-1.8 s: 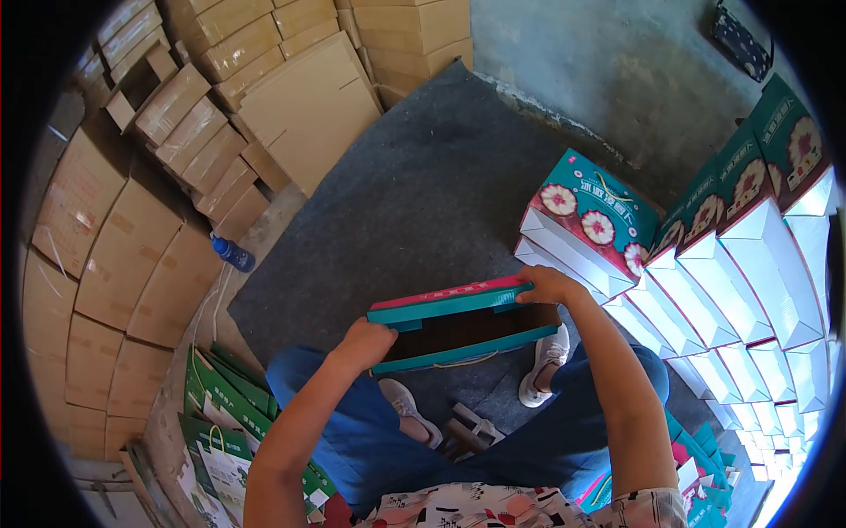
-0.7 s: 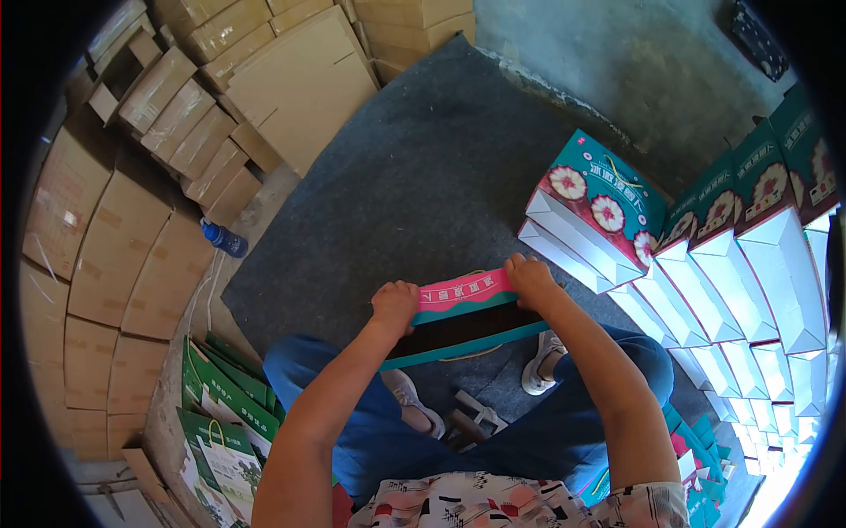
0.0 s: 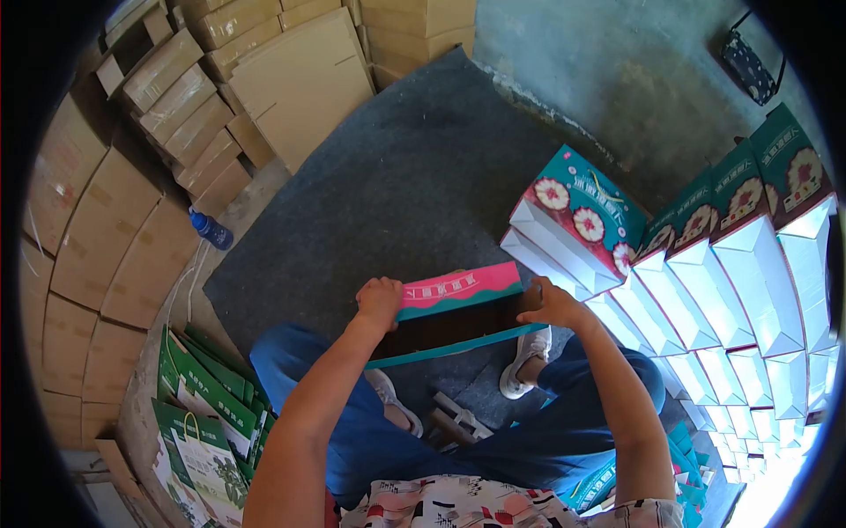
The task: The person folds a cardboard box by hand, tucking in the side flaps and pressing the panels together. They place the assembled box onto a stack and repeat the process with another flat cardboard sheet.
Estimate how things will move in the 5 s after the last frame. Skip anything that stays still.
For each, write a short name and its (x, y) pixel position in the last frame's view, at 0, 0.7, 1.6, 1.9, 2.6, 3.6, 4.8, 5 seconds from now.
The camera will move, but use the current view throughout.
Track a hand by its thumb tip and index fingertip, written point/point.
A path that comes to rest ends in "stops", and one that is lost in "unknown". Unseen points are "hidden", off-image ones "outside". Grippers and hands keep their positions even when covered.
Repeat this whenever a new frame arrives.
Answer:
teal and pink gift box: (456, 314) (444, 319) (444, 314) (443, 314) (443, 316) (592, 197) (599, 190) (599, 190)
left hand: (390, 324)/(390, 286) (375, 320)/(354, 292) (387, 337)/(352, 293) (381, 336)/(349, 296) (368, 329)/(370, 332) (548, 161)/(523, 149) (405, 419)/(408, 396) (428, 431)/(426, 407)
right hand: (522, 319)/(535, 278) (503, 323)/(503, 301) (504, 303)/(509, 299) (510, 304)/(517, 303) (506, 294)/(531, 271) (643, 176)/(667, 176) (561, 429)/(570, 409) (536, 468)/(540, 454)

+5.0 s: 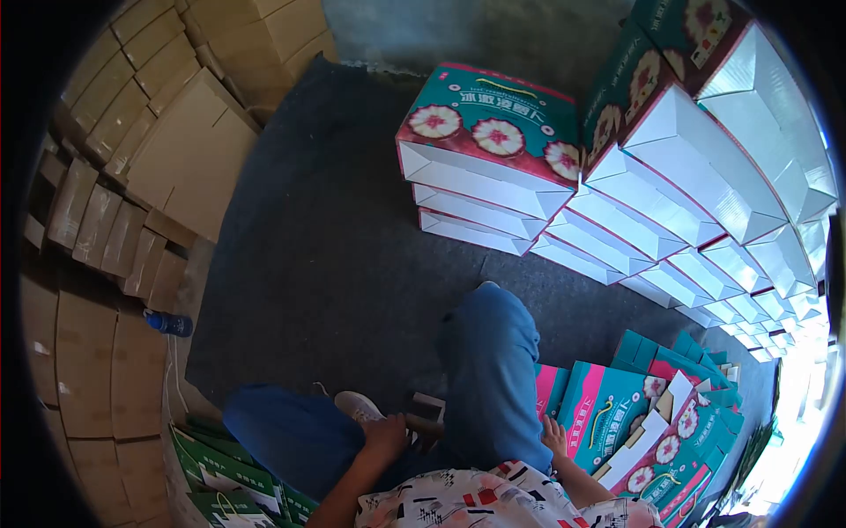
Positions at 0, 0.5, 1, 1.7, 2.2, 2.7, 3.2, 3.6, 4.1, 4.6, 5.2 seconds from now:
teal and pink gift box: (612, 422) (615, 422) (613, 423) (621, 412) (632, 429) (636, 369) (564, 163) (238, 282) (199, 460) (267, 405) (298, 350)
left hand: (408, 438)/(398, 415) (407, 438)/(400, 425) (407, 438)/(399, 424) (411, 440)/(401, 426) (413, 439)/(402, 424) (412, 435)/(401, 421) (395, 411)/(381, 386) (312, 396)/(268, 368) (336, 450)/(317, 425) (332, 353)/(303, 329) (326, 332)/(326, 321)
right hand: (542, 432)/(539, 418) (549, 434)/(572, 403) (589, 441)/(604, 421) (609, 460)/(612, 449) (639, 391)/(644, 383) (728, 351)/(740, 362) (814, 247)/(794, 244) (411, 164)/(448, 163) (273, 366)/(256, 358) (368, 372)/(349, 370) (366, 321)/(353, 279)

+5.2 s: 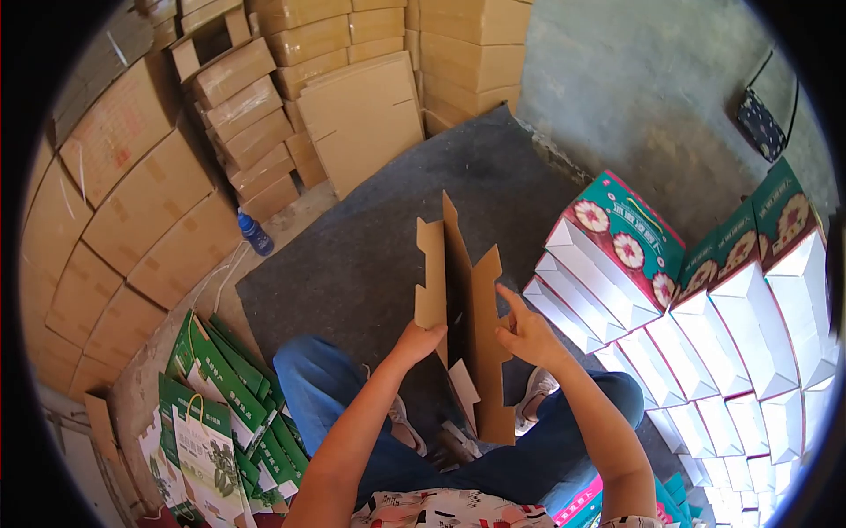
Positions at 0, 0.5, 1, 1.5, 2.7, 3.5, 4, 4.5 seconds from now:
teal and pink gift box: (465, 319) (477, 322) (466, 361) (470, 331) (500, 329) (486, 333) (491, 331) (504, 335)
left hand: (443, 325)/(442, 318) (433, 339)/(434, 320) (457, 341)/(479, 319) (297, 260)/(291, 236) (461, 351)/(460, 310) (468, 358)/(466, 316) (481, 362)/(467, 327) (480, 399)/(470, 357)
right hand: (500, 331)/(503, 297) (522, 315)/(527, 299) (486, 331)/(483, 304) (495, 311)/(497, 305) (532, 280)/(537, 253) (487, 400)/(501, 387) (482, 417)/(495, 406) (522, 278)/(549, 254)

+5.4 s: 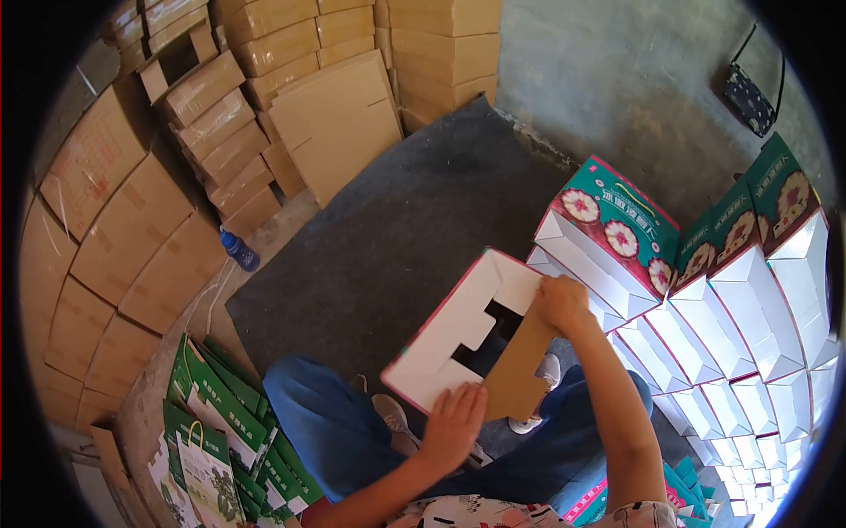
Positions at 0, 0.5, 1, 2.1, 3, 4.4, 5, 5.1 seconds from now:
teal and pink gift box: (476, 337) (452, 345) (455, 344) (458, 349) (459, 360) (456, 340) stops
left hand: (475, 420)/(481, 390) (411, 385)/(398, 357) (440, 388)/(425, 354) (369, 332)/(394, 345) (364, 330)/(380, 331) (395, 320)/(389, 318) (404, 329)/(392, 321) (399, 333)/(387, 319)
right hand: (538, 294)/(548, 289) (537, 324)/(546, 348) (498, 376)/(497, 332) (546, 304)/(525, 318) (535, 316)/(530, 326) (510, 341)/(516, 308) (488, 334)/(502, 302) (489, 335)/(501, 302)

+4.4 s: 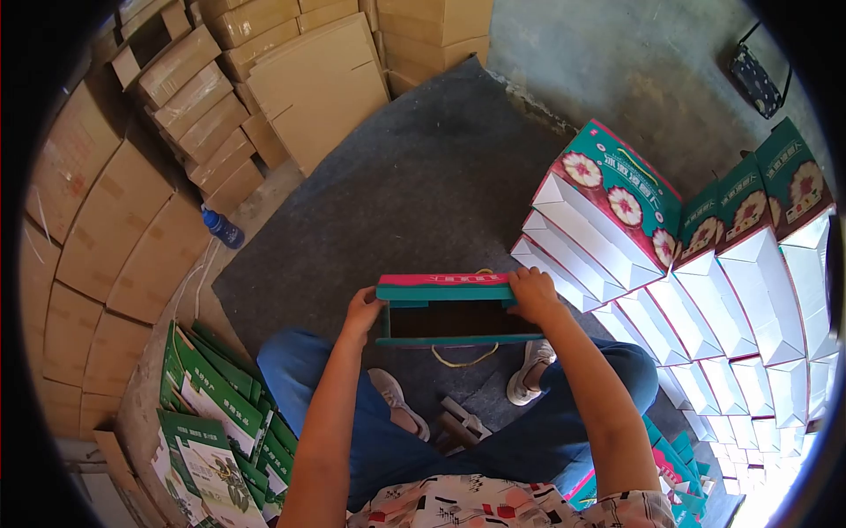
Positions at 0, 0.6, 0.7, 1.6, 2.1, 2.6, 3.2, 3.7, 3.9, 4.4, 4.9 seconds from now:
teal and pink gift box: (452, 312) (455, 309) (456, 309) (459, 309) (460, 308) (461, 308) (462, 309) (457, 303) (442, 245) (622, 148) (628, 177)
left hand: (387, 292)/(380, 290) (397, 303)/(383, 293) (392, 307)/(378, 292) (407, 307)/(376, 273) (407, 310)/(381, 302) (407, 310)/(381, 302) (397, 304)/(381, 306) (393, 347)/(393, 333) (357, 292)/(358, 279) (551, 107)/(533, 101) (571, 172)/(547, 147)
right hand: (510, 312)/(515, 277) (486, 305)/(500, 270) (488, 306)/(499, 270) (492, 309)/(497, 274) (491, 305)/(498, 271) (511, 310)/(517, 313) (550, 295)/(551, 296) (520, 333)/(522, 316) (537, 269)/(548, 236) (716, 194)/(731, 188) (662, 244)/(678, 201)

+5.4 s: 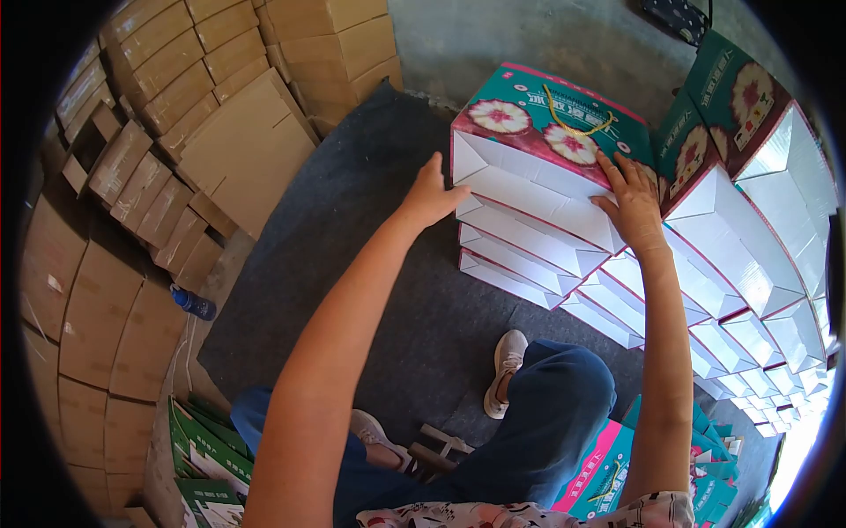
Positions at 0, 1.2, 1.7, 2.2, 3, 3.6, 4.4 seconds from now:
teal and pink gift box: (549, 152) (550, 188) stops
flat teal and pink box blank: hidden (553, 443) (553, 443) (553, 443) (560, 447) (556, 455) (557, 467)
left hand: (465, 186)/(437, 153) (383, 448)/(377, 434) stops
right hand: (598, 198)/(602, 154) (572, 467)/(591, 440) (539, 461)/(544, 454) (499, 455)/(501, 446) (526, 470)/(523, 459) (497, 473)/(495, 464) (532, 502)/(531, 497)

